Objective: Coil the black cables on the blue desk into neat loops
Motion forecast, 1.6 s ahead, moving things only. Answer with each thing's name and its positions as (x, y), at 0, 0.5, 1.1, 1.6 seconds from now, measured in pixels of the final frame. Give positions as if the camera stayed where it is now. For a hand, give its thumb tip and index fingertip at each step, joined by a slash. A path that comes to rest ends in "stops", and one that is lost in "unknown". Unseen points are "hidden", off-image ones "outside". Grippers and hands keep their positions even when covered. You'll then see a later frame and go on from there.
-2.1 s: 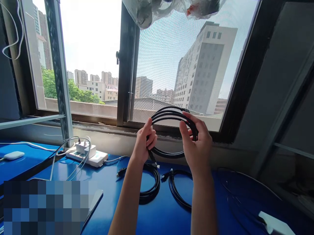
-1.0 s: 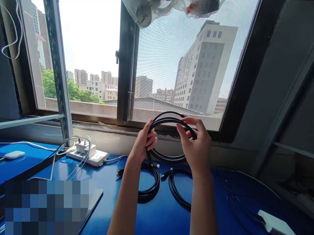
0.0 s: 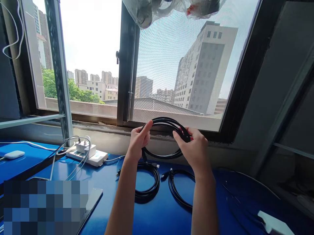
black cable: (165, 138) (163, 130) (161, 130) (162, 138)
left hand: (153, 118)/(143, 138) (137, 113)/(137, 134) (133, 112)/(151, 128) (145, 117)/(147, 137)
right hand: (175, 131)/(175, 131) (179, 123)/(174, 125) (168, 123)/(165, 130) (160, 135)/(156, 128)

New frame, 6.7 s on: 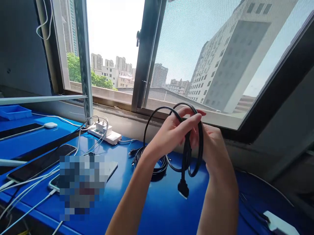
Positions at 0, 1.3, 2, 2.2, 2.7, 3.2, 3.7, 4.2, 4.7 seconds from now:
black cable: (181, 134) (188, 129) (188, 135) (185, 132) (171, 141) (167, 138) (180, 140) (195, 125) (199, 120)
left hand: (200, 115)/(210, 117) (157, 101)/(167, 106) (121, 103)/(130, 116) (126, 99)/(137, 119) (174, 105)/(173, 137) (176, 101)/(183, 127) (149, 92)/(151, 123) (187, 116)/(176, 101) (180, 110)/(184, 116)
right hand: (190, 115)/(191, 138) (248, 106)/(224, 108) (265, 118)/(246, 118) (248, 112)/(237, 118) (182, 122)/(177, 131) (174, 124)/(170, 126) (182, 121)/(183, 116) (202, 112)/(215, 102) (208, 114)/(234, 102)

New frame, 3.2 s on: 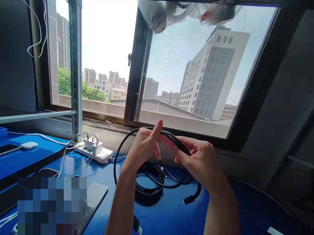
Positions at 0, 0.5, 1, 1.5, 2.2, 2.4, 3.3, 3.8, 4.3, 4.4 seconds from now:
black cable: (161, 157) (174, 158) (187, 141) (190, 136) (165, 152) (162, 149) (187, 138) (181, 126) (176, 139) (175, 142)
left hand: (167, 119)/(176, 144) (141, 112)/(143, 142) (179, 132)/(168, 117) (172, 126)/(176, 131) (154, 124)/(147, 140) (151, 122)/(143, 136) unknown
right hand: (167, 142)/(163, 142) (175, 138)/(175, 132) (192, 129)/(203, 119) (197, 132)/(218, 121) (169, 135)/(165, 125) (167, 133)/(163, 124) (180, 128)/(182, 120) (203, 122)/(201, 118) (183, 127)/(186, 116) (178, 129)/(181, 118)

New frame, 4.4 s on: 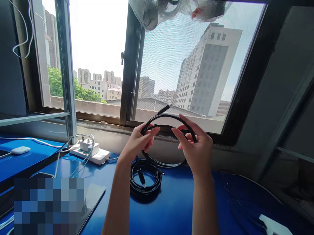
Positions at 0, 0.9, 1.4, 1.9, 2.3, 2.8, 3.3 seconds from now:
black cable: (169, 140) (159, 147) (156, 150) (159, 147) (161, 147) (162, 150) (167, 149)
left hand: (163, 128)/(156, 133) (151, 123)/(156, 128) (154, 128)/(154, 138) (162, 128)/(158, 139) (162, 127)/(157, 140) (160, 126)/(152, 140) (163, 134)/(162, 143)
right hand: (172, 127)/(174, 116) (167, 126)/(169, 122) (163, 130)/(162, 126) (168, 128)/(166, 134) (166, 126)/(175, 144) (165, 130)/(168, 123) (175, 125)/(176, 129)

